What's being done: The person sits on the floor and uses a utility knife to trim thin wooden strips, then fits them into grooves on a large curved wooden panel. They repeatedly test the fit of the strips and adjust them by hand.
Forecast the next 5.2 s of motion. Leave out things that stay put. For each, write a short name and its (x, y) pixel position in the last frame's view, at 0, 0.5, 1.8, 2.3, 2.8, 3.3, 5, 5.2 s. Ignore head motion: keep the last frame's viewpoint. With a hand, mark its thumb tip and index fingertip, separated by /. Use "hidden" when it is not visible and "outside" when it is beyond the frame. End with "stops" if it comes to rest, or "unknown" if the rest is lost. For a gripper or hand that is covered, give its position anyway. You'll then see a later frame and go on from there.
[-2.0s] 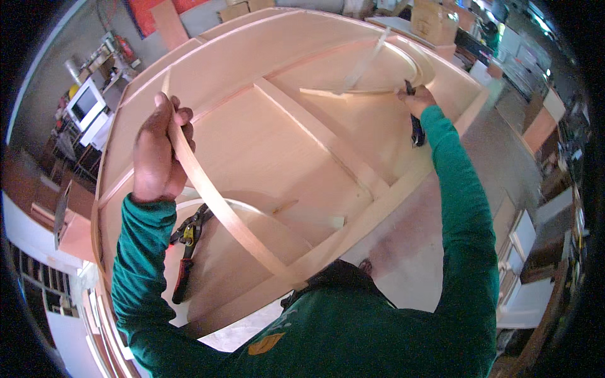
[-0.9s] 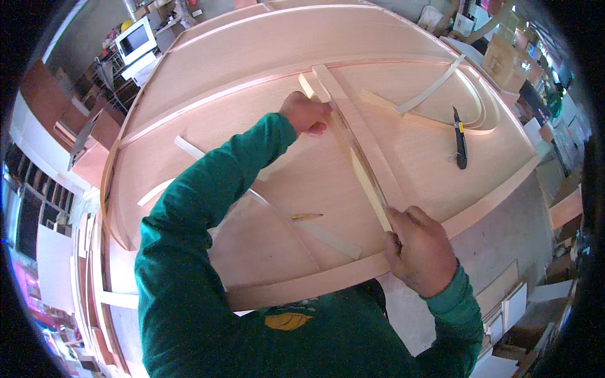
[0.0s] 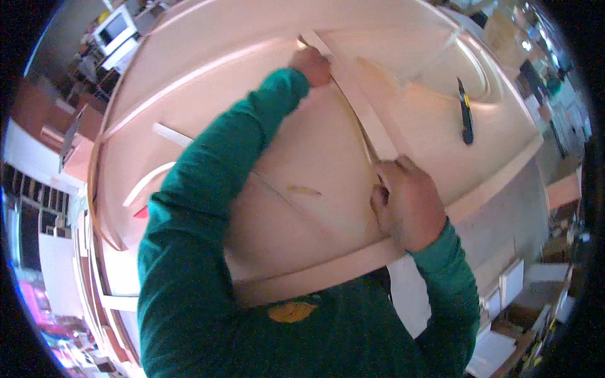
thin wood veneer strip: (357, 128) (363, 144) (363, 147) (360, 132) (356, 130) (365, 140) (373, 141) (371, 140)
left hand: (324, 72)/(317, 70) (326, 61)/(312, 70) (322, 85)/(319, 68) (328, 86)/(317, 57) (321, 83)/(291, 29) (328, 76)/(324, 17) (323, 74)/(318, 25) (320, 72)/(311, 20)
right hand: (383, 188)/(381, 168) (396, 193)/(408, 188) (396, 209)/(409, 201) (400, 220)/(412, 209) (401, 224)/(383, 184) (415, 203)/(403, 196) (414, 215)/(406, 206) (415, 219)/(406, 210)

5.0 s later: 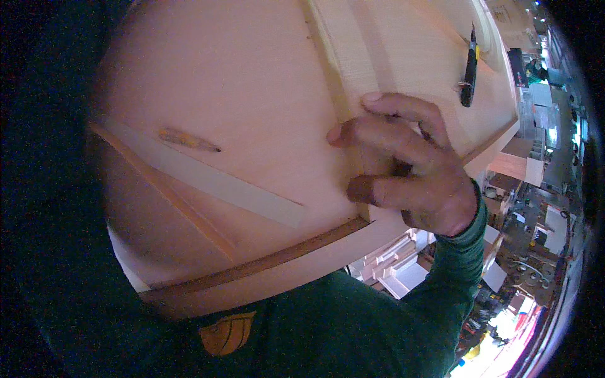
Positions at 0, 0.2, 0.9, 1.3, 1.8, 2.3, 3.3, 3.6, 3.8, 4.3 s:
thin wood veneer strip: (327, 66) (325, 65) (318, 76) (318, 82) (319, 81) (328, 81) (299, 47) (298, 63) (299, 65) (313, 79)
right hand: (373, 202)/(365, 189) (373, 210)/(365, 199) (368, 217)/(359, 201) (364, 217)/(356, 204) (367, 218)/(359, 205) (369, 216)/(360, 204) (364, 216)/(344, 207) (360, 205)/(342, 197) (363, 197)/(346, 191) (360, 204)/(361, 196)

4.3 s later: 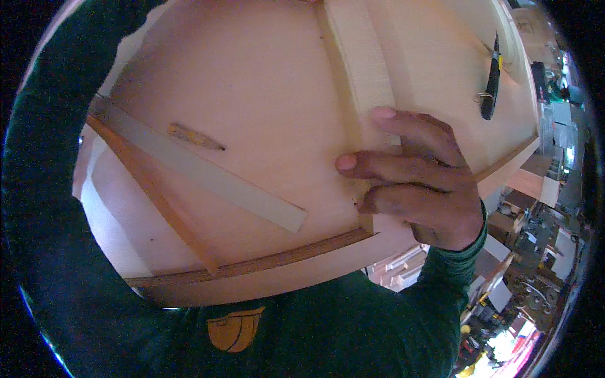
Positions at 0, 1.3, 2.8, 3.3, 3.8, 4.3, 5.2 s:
thin wood veneer strip: (340, 71) (329, 27) (355, 68) (318, 53) (308, 35) (450, 27) (325, 23)
right hand: (380, 207)/(382, 198) (387, 210)/(369, 211) (390, 222)/(381, 206) (376, 232)/(375, 218) (430, 204)/(435, 76) (448, 170)/(439, 105) (390, 153)/(386, 125)

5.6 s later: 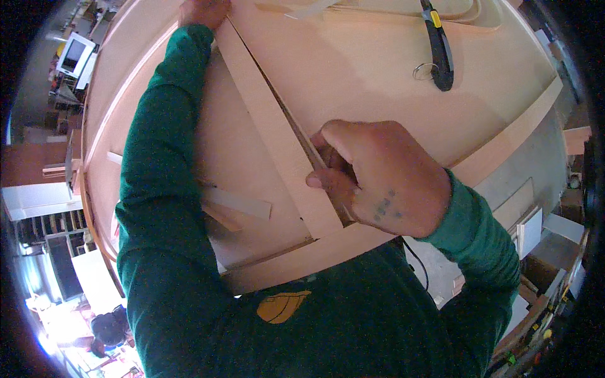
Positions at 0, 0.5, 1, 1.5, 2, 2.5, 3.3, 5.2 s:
thin wood veneer strip: (282, 106) (296, 126) (292, 139) (274, 138) (273, 100) (270, 71) (260, 106) (285, 106)
left hand: outside outside outside (213, 2)/outside (226, 8)/outside (239, 8)/outside (232, 14)/(197, 6) (329, 177)/(268, 171)
right hand: (317, 175)/(328, 155) (339, 211)/(355, 189) (368, 210)/(373, 207) (368, 192)/(369, 184) (342, 173)/(342, 157) (332, 157)/(280, 70) outside unknown

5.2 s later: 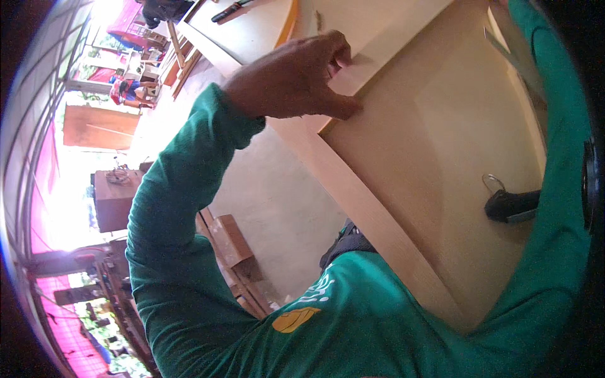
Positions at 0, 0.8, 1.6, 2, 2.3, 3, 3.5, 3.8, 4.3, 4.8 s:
thin wood veneer strip: (402, 52) (415, 50) (417, 46) (422, 36) (417, 42) (405, 55) (417, 42) (420, 37) (413, 46) (409, 53)
left hand: (356, 112)/(341, 61) (348, 115)/(342, 74) (342, 118)/(335, 75) (342, 121)/(323, 81) (336, 132)/(316, 93) (333, 122)/(329, 79) (334, 129)/(326, 86) (332, 129)/(325, 87) (331, 128)/(321, 92) (336, 119)/(313, 96)

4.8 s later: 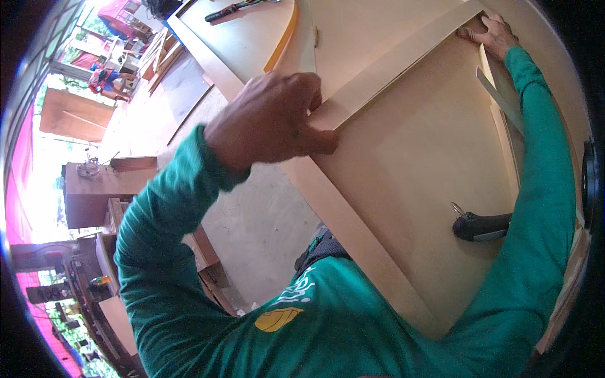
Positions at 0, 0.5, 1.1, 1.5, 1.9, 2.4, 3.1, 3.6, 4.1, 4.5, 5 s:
thin wood veneer strip: (397, 77) (398, 83) (399, 81) (403, 79) (402, 82) (395, 87) (380, 94) (409, 63) (414, 63) (403, 80) (397, 80)
left hand: (325, 137)/(304, 112) (326, 142)/(300, 113) (323, 145)/(295, 119) (324, 146)/(302, 115) (326, 151)/(307, 118) (325, 150)/(301, 116) (322, 151)/(293, 112) (345, 152)/(315, 96) (370, 112)/(348, 81) (372, 116)/(353, 79) (359, 118)/(343, 83)
right hand: (464, 31)/(483, 13) (465, 33)/(485, 18) (464, 29)/(470, 20) (463, 30)/(473, 14) (463, 31)/(476, 17) (465, 30)/(470, 19) (465, 25)/(469, 14) (456, 29)/(456, 15) (457, 34)/(465, 20) (462, 32)/(469, 12) (468, 13)/(467, 11)

